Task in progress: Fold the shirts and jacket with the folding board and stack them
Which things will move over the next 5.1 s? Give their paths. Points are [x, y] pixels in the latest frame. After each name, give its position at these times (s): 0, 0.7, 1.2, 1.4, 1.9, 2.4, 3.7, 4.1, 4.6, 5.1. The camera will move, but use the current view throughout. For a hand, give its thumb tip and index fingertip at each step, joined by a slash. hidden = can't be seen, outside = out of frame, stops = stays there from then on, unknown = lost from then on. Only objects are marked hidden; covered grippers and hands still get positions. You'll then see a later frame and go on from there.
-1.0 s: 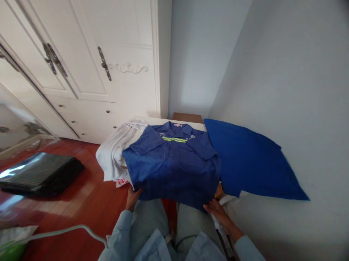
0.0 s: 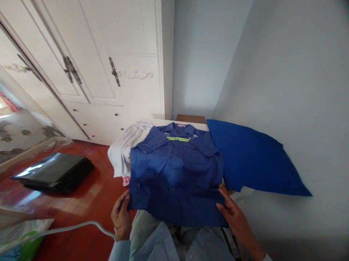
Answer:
navy blue work shirt with neon stripe: [177, 175] [178, 157] [185, 137] [185, 144] [184, 147] [183, 144] [180, 140] [178, 136] stops
left hand: [128, 196]/[126, 191] [127, 154]/[120, 149] [154, 109]/[151, 110] [156, 119]/[154, 119] [154, 124]/[153, 125] [156, 122]/[155, 124] unknown

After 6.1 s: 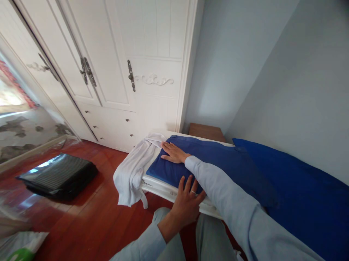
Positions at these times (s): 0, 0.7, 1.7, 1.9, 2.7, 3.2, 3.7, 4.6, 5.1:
navy blue work shirt with neon stripe: [206, 158] [206, 158] [206, 158] [206, 158] [206, 158] [202, 164] [197, 166] stops
left hand: [200, 207]/[207, 188] [199, 208]/[206, 187] [197, 209]/[206, 186] [197, 209]/[205, 186] [196, 203]/[202, 182] [196, 203]/[201, 181] [198, 204]/[201, 182] [180, 171]/[175, 160] [180, 172]/[175, 159]
right hand: [161, 157]/[160, 145] [197, 147]/[197, 141] [220, 163]/[221, 154] [203, 189]/[198, 170] [271, 208]/[264, 190] [281, 204]/[271, 187] [283, 203]/[272, 189] [221, 211]/[220, 186] [232, 206]/[234, 186]

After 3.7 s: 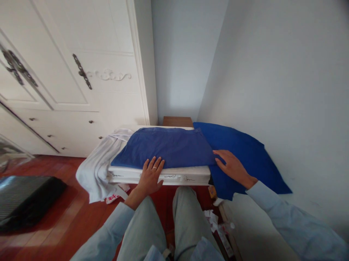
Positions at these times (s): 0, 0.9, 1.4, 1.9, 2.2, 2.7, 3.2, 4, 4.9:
left hand: [162, 179]/[164, 161] [146, 158]/[142, 150] [147, 158]/[142, 149] stops
right hand: [216, 159]/[211, 152] [180, 178]/[181, 161] [187, 172]/[191, 159] [156, 155]/[155, 147] [175, 143]/[176, 137] [177, 143]/[178, 137] [154, 144]/[157, 137] [136, 143]/[133, 137] [132, 147]/[130, 148]

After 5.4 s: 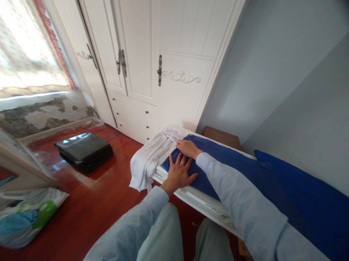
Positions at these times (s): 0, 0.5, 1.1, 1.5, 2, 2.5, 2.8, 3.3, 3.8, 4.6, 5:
left hand: [198, 175]/[192, 159] [198, 175]/[192, 159] [198, 174]/[191, 159] [197, 174]/[191, 159] [195, 171]/[190, 158] [194, 170]/[189, 157] [193, 169]/[189, 157] [212, 178]/[206, 163] [204, 176]/[201, 163] [201, 174]/[199, 162] [202, 178]/[200, 169]
right hand: [179, 148]/[179, 149] [178, 148]/[179, 149] [183, 146]/[184, 140] [184, 146]/[186, 140] [217, 169]/[215, 159] [256, 192]/[251, 177] [266, 230]/[259, 205] [247, 225]/[244, 199] [233, 222]/[235, 195] [244, 234]/[247, 208] outside/[233, 229]

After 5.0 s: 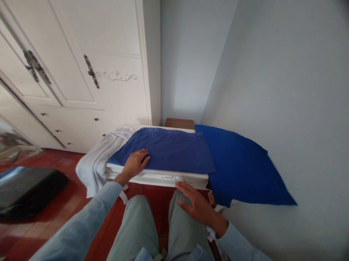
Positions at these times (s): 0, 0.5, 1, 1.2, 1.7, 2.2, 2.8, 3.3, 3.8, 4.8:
navy blue work shirt with neon stripe: [166, 150] [166, 150] [164, 148] [163, 146] [165, 148] [171, 153] [177, 153] [183, 155] [203, 162] [262, 171]
left hand: [150, 160]/[151, 155] [181, 171]/[185, 164] [189, 167]/[187, 165] [185, 159]/[183, 160] [185, 166]/[186, 165] [118, 168]/[118, 168] [119, 147]/[119, 149] [137, 148]/[136, 139] [154, 141]/[153, 132] [218, 112]/[222, 112]
right hand: [178, 201]/[175, 184] [160, 208]/[156, 202] [169, 206]/[166, 199] [194, 172]/[187, 169] [208, 140]/[198, 144] [200, 131]/[194, 135] [191, 137]/[192, 137] [195, 135]/[190, 132] [217, 136]/[208, 127] [322, 148]/[309, 137]

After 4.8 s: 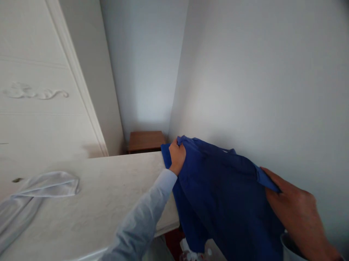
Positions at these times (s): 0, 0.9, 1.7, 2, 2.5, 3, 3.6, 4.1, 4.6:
navy blue work shirt with neon stripe: [226, 199] [198, 189] [200, 188] [201, 187] [201, 186] [200, 186] [202, 192] stops
left hand: [181, 141]/[184, 140] [168, 145]/[166, 145] [180, 183]/[178, 186] [191, 208]/[187, 205] [195, 212]/[191, 215] [195, 218]/[194, 233] [188, 192]/[182, 178] [188, 196]/[182, 183] [189, 198]/[183, 183]
right hand: [266, 185]/[254, 169] [229, 195]/[229, 196] [233, 193]/[232, 195] [237, 194]/[236, 194] [238, 195]/[235, 195] [237, 195]/[236, 192] [199, 151]/[200, 150] [202, 147]/[202, 147] [163, 156]/[162, 151]

